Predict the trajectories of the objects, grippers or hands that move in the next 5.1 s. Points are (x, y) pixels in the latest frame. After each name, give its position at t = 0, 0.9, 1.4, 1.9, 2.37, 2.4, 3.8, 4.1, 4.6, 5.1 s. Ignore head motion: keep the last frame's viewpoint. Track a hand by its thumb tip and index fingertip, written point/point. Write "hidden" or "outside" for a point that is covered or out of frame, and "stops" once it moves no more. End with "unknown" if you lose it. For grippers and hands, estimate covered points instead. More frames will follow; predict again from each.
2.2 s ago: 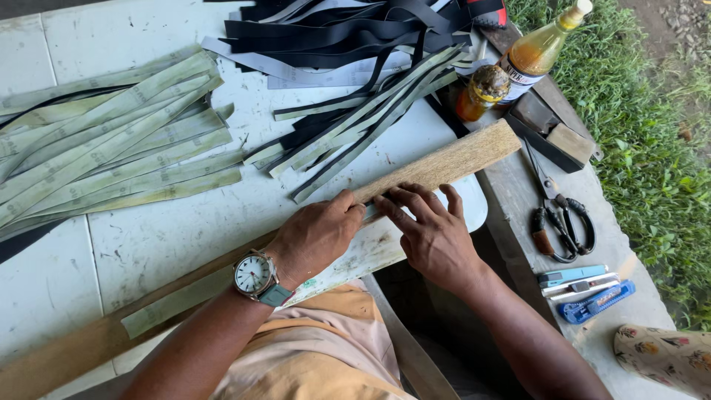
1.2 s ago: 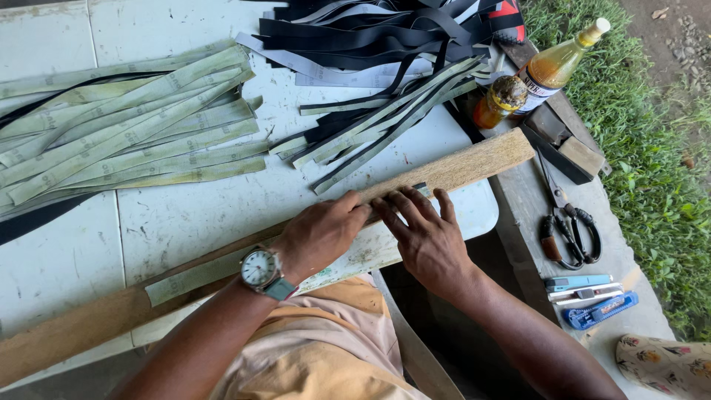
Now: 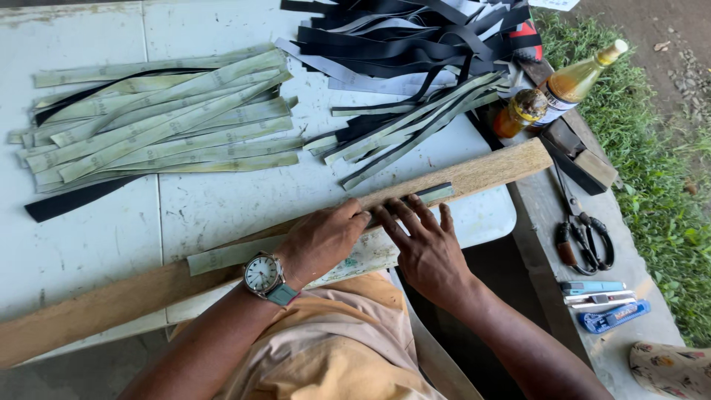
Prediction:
pale green strip with black backing: (322, 229) (325, 232) (375, 209) (370, 215) (371, 214) (371, 214) (373, 221) (370, 220) (368, 220) (373, 215)
left hand: (356, 227)/(362, 221) (325, 242)/(341, 227) (376, 218)/(385, 210) (362, 220)/(373, 213) (362, 222)/(366, 222) (362, 223)/(365, 222) (334, 234)/(339, 233) (322, 234)/(328, 237) (315, 242)/(326, 233) (297, 250)/(314, 233)
right hand: (404, 247)/(378, 206) (431, 207)/(433, 192) (471, 184)/(468, 164) (422, 235)/(404, 194) (415, 239)/(393, 202) (415, 239)/(394, 202) (394, 247)/(366, 212) (391, 247)/(361, 215) (382, 251)/(345, 218) (373, 249)/(342, 218)

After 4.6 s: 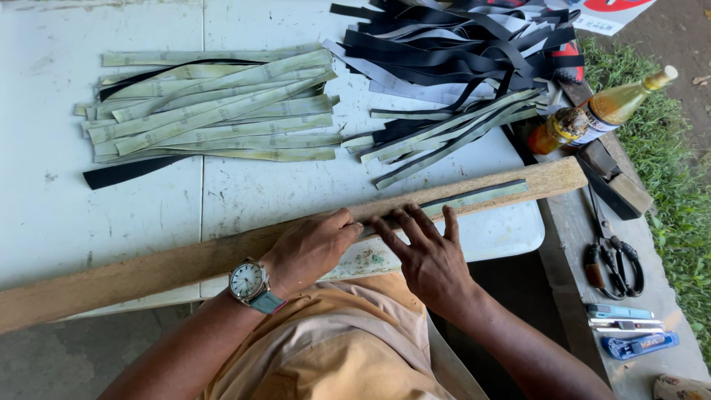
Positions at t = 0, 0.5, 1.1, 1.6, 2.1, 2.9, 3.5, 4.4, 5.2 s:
pale green strip with black backing: (398, 220) (403, 215) (399, 218) (395, 220) (397, 223) (393, 225) (395, 226) (412, 219) (413, 216)
left hand: (346, 237)/(357, 229) (328, 243)/(345, 228) (321, 249)/(327, 240) (310, 242)/(319, 234) (310, 249)/(315, 238) (282, 260)/(296, 244) (276, 272)/(292, 238) (292, 288)/(290, 244) (286, 284)/(283, 245)
right hand: (409, 251)/(376, 216) (400, 248)/(373, 215) (372, 259)/(359, 222) (380, 259)/(353, 223) (360, 260)/(341, 225) (333, 270)/(312, 236) (335, 261)/(305, 233) (420, 255)/(392, 215) (515, 231)/(492, 184)

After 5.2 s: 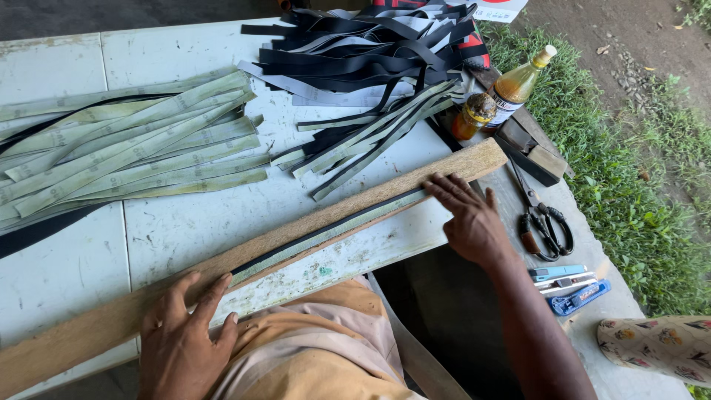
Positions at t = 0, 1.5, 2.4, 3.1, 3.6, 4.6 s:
pale green strip with black backing: (347, 226) (393, 138) (384, 147) stops
pale green strip with black backing: (158, 191) (158, 191) (139, 197) (214, 318) (263, 260) (267, 257)
left hand: (232, 318)/(224, 278) (207, 299)/(207, 290) (211, 298)/(214, 291) (224, 267)/(235, 266) (170, 313)/(180, 291) (364, 218)/(368, 199)
right hand: (453, 220)/(423, 179) (470, 78)/(466, 46) (258, 184)/(259, 177) (248, 299)/(237, 282) (391, 181)/(393, 173) (391, 193)/(385, 175)

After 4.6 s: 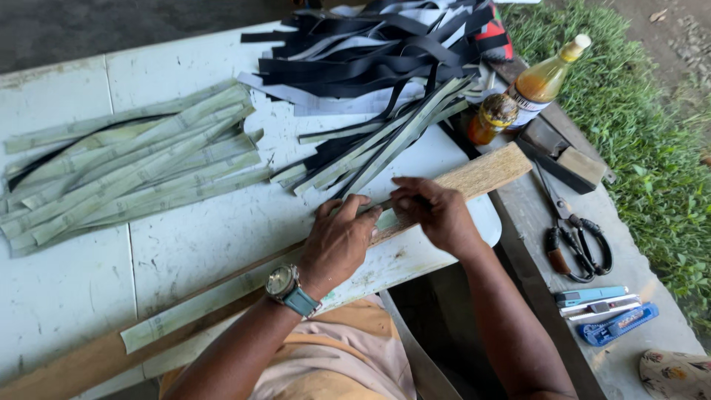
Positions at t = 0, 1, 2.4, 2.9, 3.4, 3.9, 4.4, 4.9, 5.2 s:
pale green strip with black backing: (272, 272) (269, 275) (255, 282) (257, 282) (270, 276) (271, 277) (275, 280) stops
left hand: (374, 231)/(378, 210) (371, 240)/(370, 231) (335, 251)/(339, 246) (326, 257)/(331, 251) (315, 261)/(321, 250) (296, 276)/(305, 264) (278, 289)/(288, 275) (249, 303)/(260, 288) (251, 304)/(258, 289)
right hand: (403, 203)/(396, 184) (400, 239)/(397, 204) (391, 262)/(368, 228) (380, 267)/(352, 234) (373, 273)/(347, 238) (360, 274)/(330, 246) (344, 284)/(311, 255) (319, 299)/(286, 268) (314, 303)/(275, 272)

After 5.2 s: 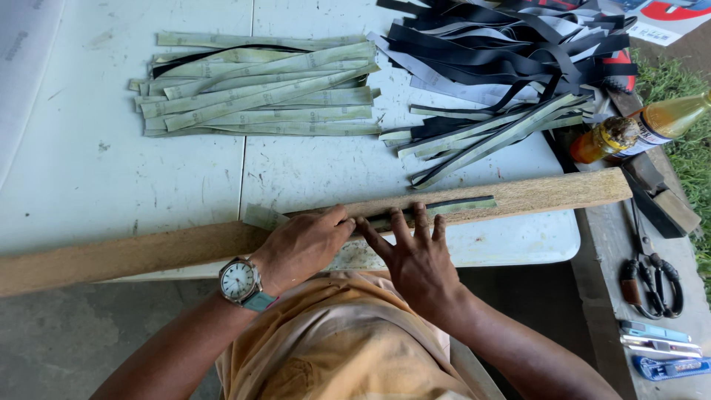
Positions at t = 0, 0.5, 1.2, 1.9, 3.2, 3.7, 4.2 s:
pale green strip with black backing: (370, 222) (379, 222) (457, 203) (455, 206) stops
left hand: (338, 237)/(345, 228) (316, 244)/(337, 225) (408, 211)/(425, 206) (409, 217)/(422, 210) (404, 219)/(415, 211) (400, 214)/(408, 212) (390, 219)/(398, 212)
right hand: (388, 256)/(362, 216) (484, 213)/(478, 196) (578, 172)/(571, 160) (463, 242)/(454, 199) (463, 251)/(449, 207) (445, 244)/(432, 204) (434, 245)/(421, 205)

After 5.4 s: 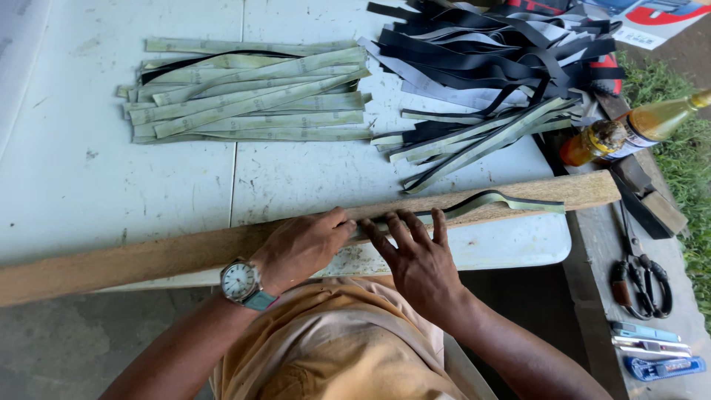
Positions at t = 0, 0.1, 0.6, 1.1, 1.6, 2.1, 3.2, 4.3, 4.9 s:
pale green strip with black backing: (433, 217) (430, 213) (436, 210) (440, 213) (435, 211) (406, 223) (393, 229) (441, 191) (489, 133)
left hand: (338, 237)/(345, 230) (336, 238)/(343, 229) (319, 239)/(328, 233) (348, 247)/(349, 223) (337, 227)/(335, 220) (309, 243)/(316, 217) (276, 258)/(268, 234) (321, 213)/(320, 205) (351, 205)/(345, 235)
right hand: (391, 252)/(373, 215) (384, 255)/(370, 217) (380, 249)/(357, 215) (415, 242)/(391, 213) (368, 259)/(359, 210) (353, 264)/(341, 223) (489, 221)/(477, 206) (550, 178)/(550, 168) (464, 177)/(471, 164)

